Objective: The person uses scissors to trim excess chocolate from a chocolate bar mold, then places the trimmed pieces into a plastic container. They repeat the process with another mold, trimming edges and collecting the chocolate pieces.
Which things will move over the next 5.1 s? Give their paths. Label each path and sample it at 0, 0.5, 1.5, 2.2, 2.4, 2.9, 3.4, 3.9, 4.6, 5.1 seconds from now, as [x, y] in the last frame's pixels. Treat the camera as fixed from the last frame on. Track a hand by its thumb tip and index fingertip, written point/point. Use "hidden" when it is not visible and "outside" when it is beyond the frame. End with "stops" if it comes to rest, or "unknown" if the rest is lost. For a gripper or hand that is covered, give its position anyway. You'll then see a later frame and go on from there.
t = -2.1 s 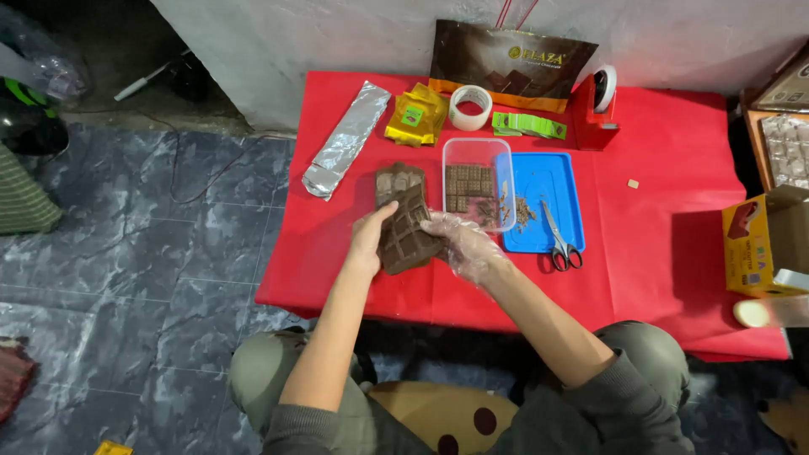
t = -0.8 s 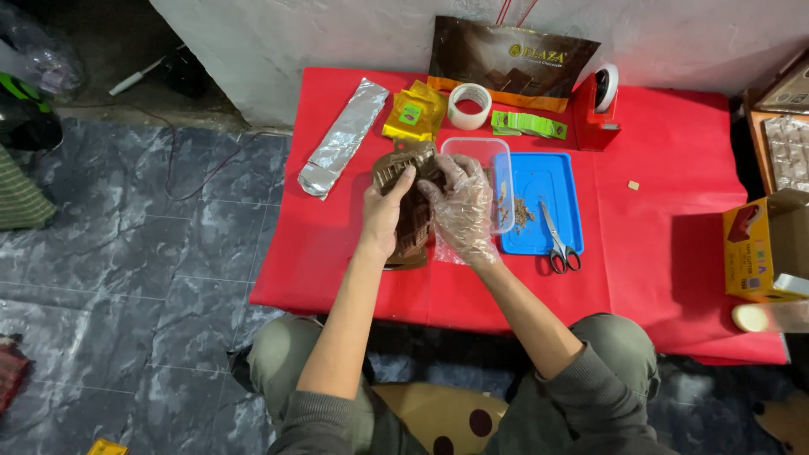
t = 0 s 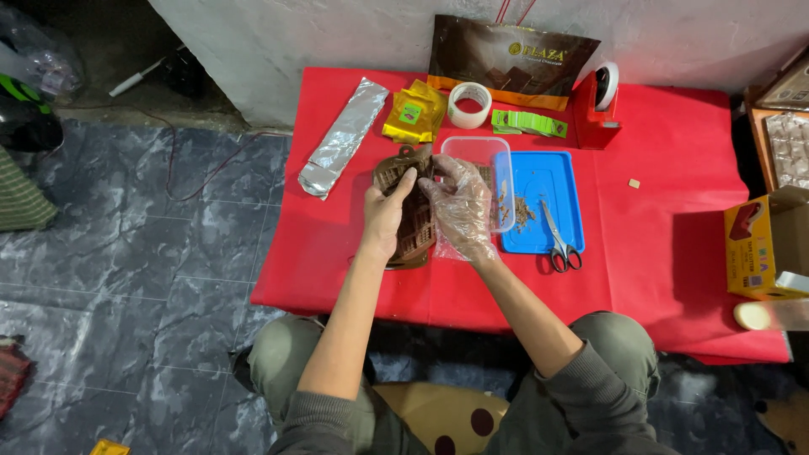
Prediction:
brown silicone chocolate mold: [410, 202] [409, 203] [408, 204] [409, 207] [409, 207] [410, 206] [409, 206] [408, 208] [401, 218] [407, 218]
small chocolate bar: hidden hidden hidden hidden hidden [438, 173] [438, 172] [445, 175] [467, 179] [509, 191]
left hand: [435, 158]/[401, 173] [424, 171]/[395, 184] [407, 176]/[405, 182] [401, 181]/[397, 185] [399, 182]/[396, 177] [397, 182]/[392, 173] [397, 182]/[393, 172] [392, 180]/[392, 179] [399, 183]/[377, 170] [412, 174]/[365, 173]
right hand: [420, 181]/[436, 157] [422, 178]/[438, 157] [417, 178]/[433, 160] [417, 180]/[433, 161] [418, 177]/[432, 157] [416, 178]/[428, 157] [418, 181]/[429, 161] [417, 181]/[429, 160] [475, 174]/[472, 170] [518, 189]/[511, 185]

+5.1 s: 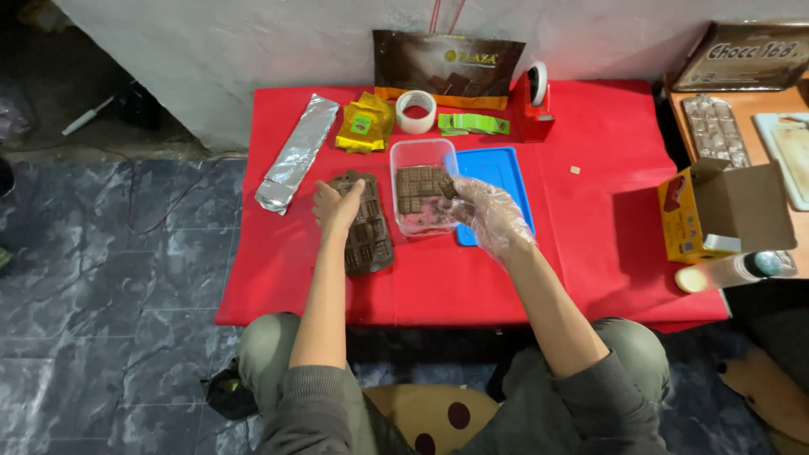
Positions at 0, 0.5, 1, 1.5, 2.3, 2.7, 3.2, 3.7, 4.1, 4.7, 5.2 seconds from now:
small chocolate bar: [447, 186] [481, 197] [476, 201] [464, 188] [460, 186] [463, 185] [470, 189] stops
left hand: [362, 181]/[318, 185] [427, 166]/[418, 153] [487, 201]/[483, 186] [470, 187]/[469, 179] [465, 183]/[460, 173] [470, 182]/[464, 172] [476, 183]/[469, 173] stops
right hand: [454, 182]/[449, 180] [487, 189]/[481, 185] [492, 189]/[485, 180] [511, 253]/[516, 245] [519, 240]/[519, 229] [500, 236]/[506, 220] [490, 237]/[493, 226] stops

